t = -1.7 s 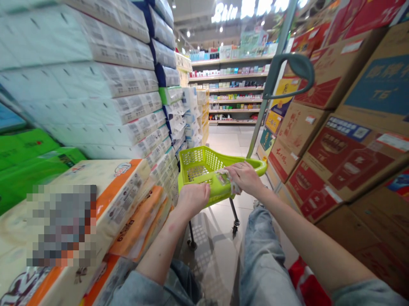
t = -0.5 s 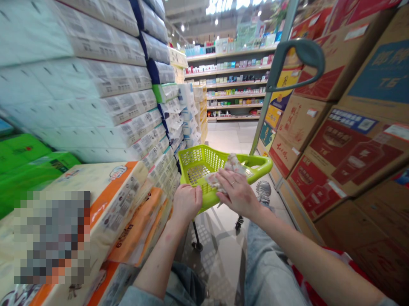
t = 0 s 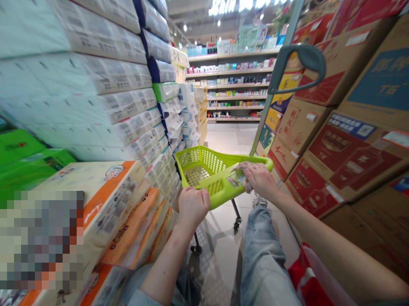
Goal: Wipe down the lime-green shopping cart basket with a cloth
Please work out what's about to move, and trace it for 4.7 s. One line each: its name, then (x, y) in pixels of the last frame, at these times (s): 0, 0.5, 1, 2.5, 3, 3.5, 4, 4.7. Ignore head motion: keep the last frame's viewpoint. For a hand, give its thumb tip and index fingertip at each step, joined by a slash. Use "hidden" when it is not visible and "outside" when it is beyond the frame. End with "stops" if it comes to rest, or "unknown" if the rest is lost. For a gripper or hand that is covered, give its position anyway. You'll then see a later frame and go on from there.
lime-green shopping cart: (210, 175) (209, 174) (213, 174) (215, 172) (214, 175) (211, 181) (214, 179) (219, 179)
whitish patterned cloth: (243, 174) (234, 174) (254, 171) (250, 188) (259, 188) (269, 192) (262, 202) (267, 184)
left hand: (204, 189)/(203, 202) (206, 190)/(204, 202) (218, 189)/(214, 201) (234, 185)/(233, 190) (224, 185)/(224, 190) (230, 191)/(230, 196) (222, 191)/(220, 201) (250, 199)/(253, 200)
right hand: (245, 170)/(239, 166) (233, 189)/(226, 176) (256, 169)/(247, 162) (254, 177)/(251, 186) (266, 181)/(265, 193) (278, 181)/(272, 193) (279, 211)/(262, 198) (282, 181)/(264, 178)

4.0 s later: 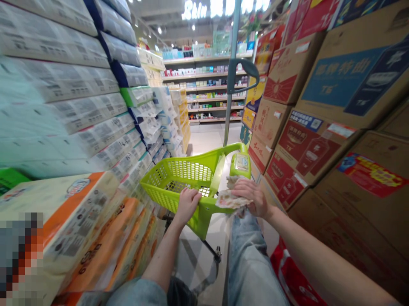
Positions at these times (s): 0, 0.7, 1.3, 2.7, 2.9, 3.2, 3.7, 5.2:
whitish patterned cloth: (231, 198) (237, 180) (234, 166) hidden (233, 156) (230, 173) (231, 155) (233, 186)
left hand: (199, 193)/(198, 202) (222, 196)/(227, 197) (228, 199)/(226, 203) (239, 205)/(239, 184) (237, 204)/(240, 185) (238, 206)/(240, 187) (238, 205)/(240, 186) (215, 191)/(211, 185)
right hand: (245, 205)/(231, 194) (248, 176)/(235, 175) (240, 161)/(234, 161) unknown

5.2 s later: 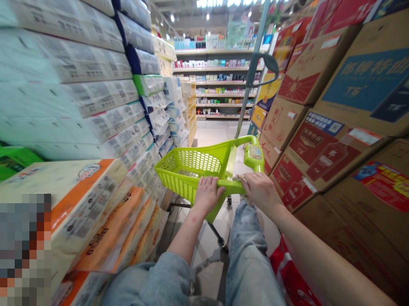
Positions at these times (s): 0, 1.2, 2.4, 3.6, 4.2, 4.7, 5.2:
lime-green shopping cart: (201, 173) (209, 178) (204, 185) (201, 185) (204, 185) (204, 185) (204, 189)
whitish patterned cloth: (243, 184) (263, 176) (240, 171) (232, 163) (261, 170) (254, 186) (276, 169)
left hand: (223, 188)/(219, 181) (228, 192)/(226, 187) (233, 198)/(226, 200) stops
right hand: (241, 179)/(241, 181) (268, 173)/(267, 175) (238, 177)/(238, 170) (233, 166)/(232, 165) (269, 171)/(263, 165) (256, 195)/(249, 189) (282, 173)/(283, 163)

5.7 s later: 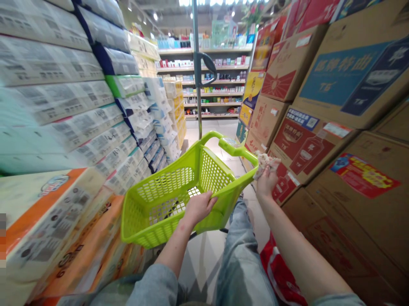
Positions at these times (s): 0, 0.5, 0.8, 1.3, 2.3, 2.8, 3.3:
whitish patterned cloth: (266, 165) (241, 171) (237, 175) (235, 179) (233, 198) (234, 196) (235, 194)
left hand: (216, 198)/(211, 201) (216, 197)/(211, 200) (216, 199)/(211, 200) (203, 202)/(196, 208) (206, 200)/(200, 206) stops
right hand: (266, 168)/(261, 165) (243, 179)/(240, 170) (233, 169)/(239, 173) (233, 174)/(232, 175) (225, 205)/(236, 194) unknown

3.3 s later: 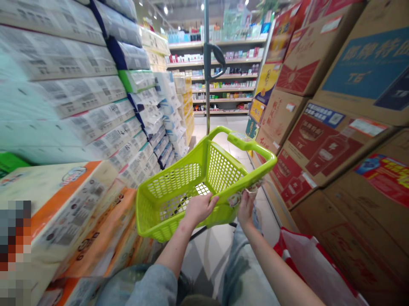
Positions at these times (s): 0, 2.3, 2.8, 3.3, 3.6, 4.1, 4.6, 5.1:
whitish patterned cloth: (245, 193) (241, 207) (235, 212) (229, 217) (238, 207) (227, 202) (237, 191) (218, 199)
left hand: (217, 197)/(210, 202) (215, 198)/(208, 204) (215, 197)/(208, 203) (215, 197)/(208, 203) (214, 197)/(208, 203) (214, 196)/(209, 202) (214, 197)/(208, 204) (209, 193)/(209, 188)
right hand: (246, 193)/(247, 184) (244, 201)/(240, 198) unknown

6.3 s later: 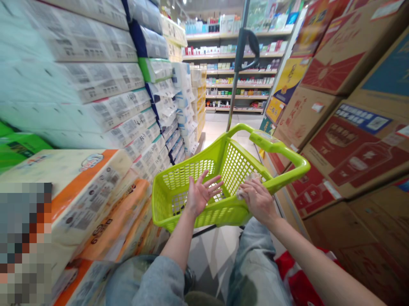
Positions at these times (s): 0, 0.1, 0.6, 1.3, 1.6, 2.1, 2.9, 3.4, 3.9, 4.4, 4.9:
whitish patterned cloth: (250, 184) (245, 189) (265, 188) (234, 194) (241, 189) (245, 189) (221, 194) (244, 183) (232, 193) (248, 184) (219, 191)
left hand: (192, 175)/(209, 170) (192, 175)/(209, 171) (189, 176)/(207, 172) (192, 179)/(200, 178) (196, 181)/(205, 180) (215, 196)/(210, 183) (205, 203)/(204, 194) (207, 204)/(204, 201) (204, 205)/(203, 200) (201, 207)/(203, 198) (200, 205)/(201, 197)
right hand: (244, 193)/(242, 191) (238, 195)/(234, 193) (268, 182)/(266, 179) (235, 194)/(231, 189) (242, 194)/(236, 183) (244, 191)/(238, 180) (222, 194)/(219, 188) (245, 183)/(242, 180) (234, 193)/(228, 184) (249, 181)/(246, 175) (223, 194)/(217, 184)

